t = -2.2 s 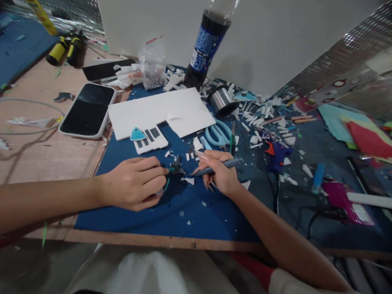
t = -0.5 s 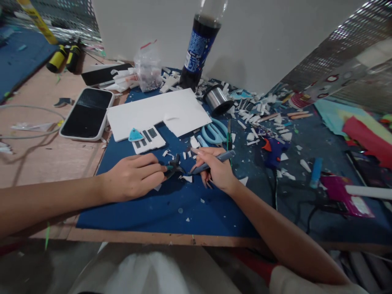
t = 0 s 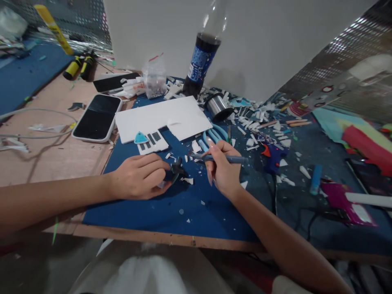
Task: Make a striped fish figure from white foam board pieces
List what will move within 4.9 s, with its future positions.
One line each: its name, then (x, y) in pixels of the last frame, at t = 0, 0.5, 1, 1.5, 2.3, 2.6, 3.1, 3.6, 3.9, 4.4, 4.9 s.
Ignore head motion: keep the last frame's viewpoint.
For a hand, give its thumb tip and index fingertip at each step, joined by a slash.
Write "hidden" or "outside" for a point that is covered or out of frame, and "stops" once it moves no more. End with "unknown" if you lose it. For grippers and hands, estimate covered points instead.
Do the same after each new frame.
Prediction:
white foam board with dark stripes: (164, 121) (164, 121) (164, 121) (164, 121) (169, 121) (175, 127) (176, 127) (176, 124) stops
gray-blue pen-shaped tool: (223, 159) (203, 176) (191, 194) (211, 169) hidden hidden hidden hidden hidden hidden hidden
thin green craft knife: (230, 136) (230, 136) (230, 136) (230, 136) (233, 151) (244, 143) (219, 133) (196, 138) (192, 136) stops
left hand: (171, 179)/(162, 179) (170, 179)/(164, 172) (160, 178)/(162, 187) (160, 152)/(148, 146) (160, 131)/(148, 110) (163, 138)/(158, 113) (162, 161)/(158, 116) (159, 155)/(164, 120) unknown
right hand: (210, 144)/(213, 160) (198, 165)/(194, 177) (188, 187)/(194, 210) (220, 180)/(213, 188) (230, 154)/(240, 149) (241, 149)/(241, 151) (227, 140)/(210, 127) (204, 136)/(180, 136) (199, 135)/(177, 136) stops

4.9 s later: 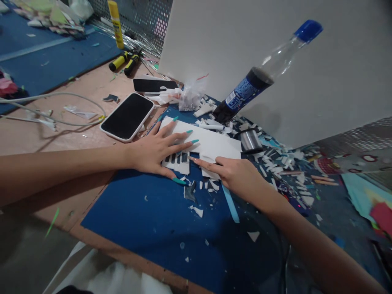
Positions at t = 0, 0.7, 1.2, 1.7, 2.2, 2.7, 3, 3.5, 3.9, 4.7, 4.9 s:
thin green craft knife: (212, 163) (211, 162) (210, 164) (223, 165) (217, 157) (213, 154) (214, 154) (213, 153) (210, 152) (218, 154) (223, 155)
left hand: (176, 179)/(194, 143) (184, 173)/(197, 144) unknown
right hand: (221, 165)/(194, 158) (214, 166)/(190, 157) (216, 164)/(191, 158) (229, 166)/(200, 158) (220, 159)/(198, 151) (217, 157)/(195, 149) (220, 155)/(194, 148) (218, 155)/(193, 148) (214, 155)/(189, 148) (220, 156)/(196, 150) (228, 156)/(201, 151)

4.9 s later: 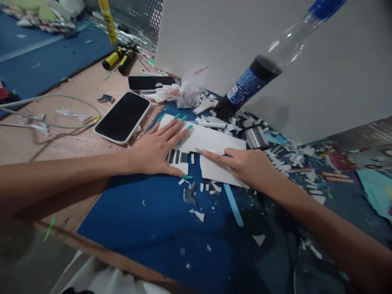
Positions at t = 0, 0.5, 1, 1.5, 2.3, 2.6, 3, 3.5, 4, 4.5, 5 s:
thin green craft knife: (225, 155) (214, 150) (214, 151) (210, 151) (216, 161) (213, 165) stops
right hand: (231, 156)/(202, 151) (220, 152)/(191, 146) (219, 153)/(191, 148) (216, 154)/(187, 147) (222, 165)/(193, 155) (220, 170)/(191, 159) (220, 172)/(189, 158) (221, 171)/(189, 160) (222, 170)/(188, 160) stops

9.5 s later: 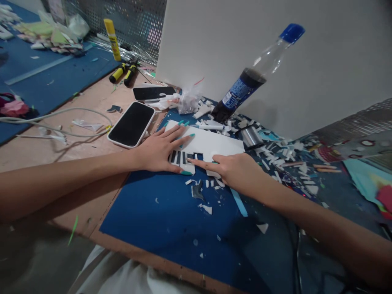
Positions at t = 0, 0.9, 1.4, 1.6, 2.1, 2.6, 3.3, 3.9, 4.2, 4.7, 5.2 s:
thin green craft knife: (213, 161) (211, 151) (210, 151) (210, 151) (209, 151) (207, 150) hidden hidden hidden hidden hidden
right hand: (222, 164)/(193, 158) (215, 154)/(191, 146) (213, 155)/(190, 147) (214, 154)/(190, 147) (214, 155)/(189, 148) (214, 154)/(186, 148) (216, 151)/(189, 148) (215, 153)/(188, 147) (215, 155)/(187, 148) (214, 156)/(187, 147) (223, 169)/(193, 158)

